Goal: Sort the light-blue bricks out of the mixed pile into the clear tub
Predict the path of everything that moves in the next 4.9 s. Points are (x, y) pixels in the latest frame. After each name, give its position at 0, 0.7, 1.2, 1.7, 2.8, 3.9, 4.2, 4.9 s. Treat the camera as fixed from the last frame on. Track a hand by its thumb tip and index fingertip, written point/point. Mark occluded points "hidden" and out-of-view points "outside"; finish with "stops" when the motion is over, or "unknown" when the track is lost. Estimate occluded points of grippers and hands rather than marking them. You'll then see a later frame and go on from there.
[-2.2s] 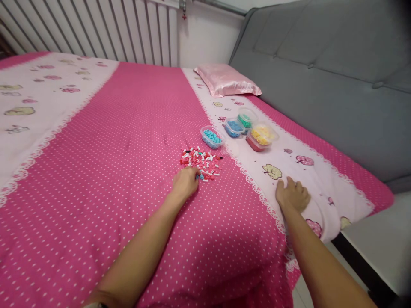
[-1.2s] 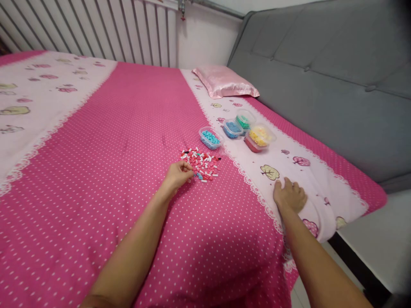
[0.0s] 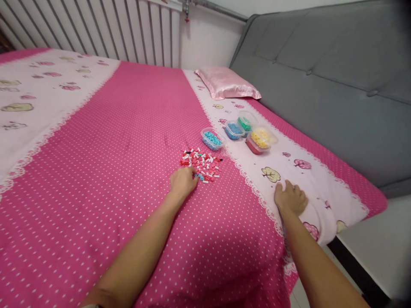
left hand: (197, 177)/(196, 176) (189, 160)/(193, 162) (195, 165)/(198, 167) (197, 179)/(200, 176) (193, 162)/(196, 164) (203, 171)/(202, 168) (191, 162)/(191, 159) (202, 177)/(201, 177)

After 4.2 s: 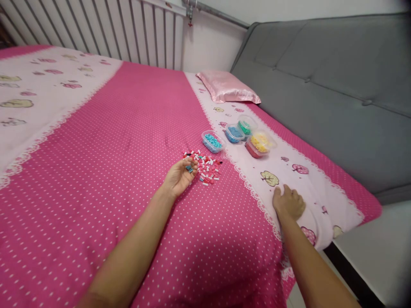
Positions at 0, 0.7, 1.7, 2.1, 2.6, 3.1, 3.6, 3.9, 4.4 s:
left hand: (192, 164)/(192, 161) (202, 180)/(201, 179) (204, 173)/(200, 176) (190, 161)/(192, 164) (181, 156)/(197, 155) (176, 154)/(196, 156) (175, 156)/(194, 155) (174, 154)/(192, 153) (172, 154)/(190, 151)
right hand: (278, 188)/(286, 185) (278, 188)/(286, 185) (278, 188)/(287, 186) (278, 188)/(287, 185) (278, 188)/(286, 186) (237, 169)/(239, 160) (187, 172)/(181, 170) (187, 172)/(182, 168) (187, 170)/(180, 165)

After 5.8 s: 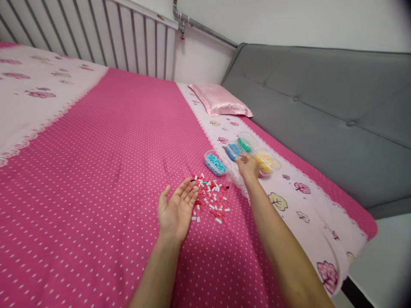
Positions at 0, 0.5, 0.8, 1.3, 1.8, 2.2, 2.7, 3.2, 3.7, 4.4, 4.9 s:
clear tub of light-blue bricks: (215, 163) (215, 163) (215, 163) (215, 163) (212, 165) (200, 198) (202, 200) (205, 202) (205, 202) (202, 201) (210, 204)
clear plastic lid: (237, 173) (229, 163) (224, 157) (214, 158) (214, 159) (202, 192) (204, 196) (218, 190) (211, 198) (203, 197) (211, 199)
left hand: (172, 186)/(188, 179) (174, 187)/(190, 183) (174, 188)/(189, 184) (175, 188)/(189, 184) (178, 187)/(189, 184) (185, 185)/(192, 181) (194, 194)/(197, 183) (190, 191)/(195, 181) (187, 190)/(192, 180) (195, 202)/(203, 186) (204, 190)/(208, 187)

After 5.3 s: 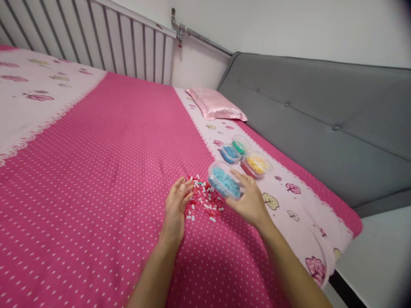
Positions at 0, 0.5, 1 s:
clear tub of light-blue bricks: (225, 182) (240, 171) (243, 172)
clear plastic lid: (225, 178) (240, 169) (243, 169)
left hand: (182, 183)/(186, 178) (162, 182)/(172, 184) (161, 182)/(167, 183)
right hand: (228, 197)/(230, 170) (239, 179)/(248, 171) (270, 213)/(280, 208)

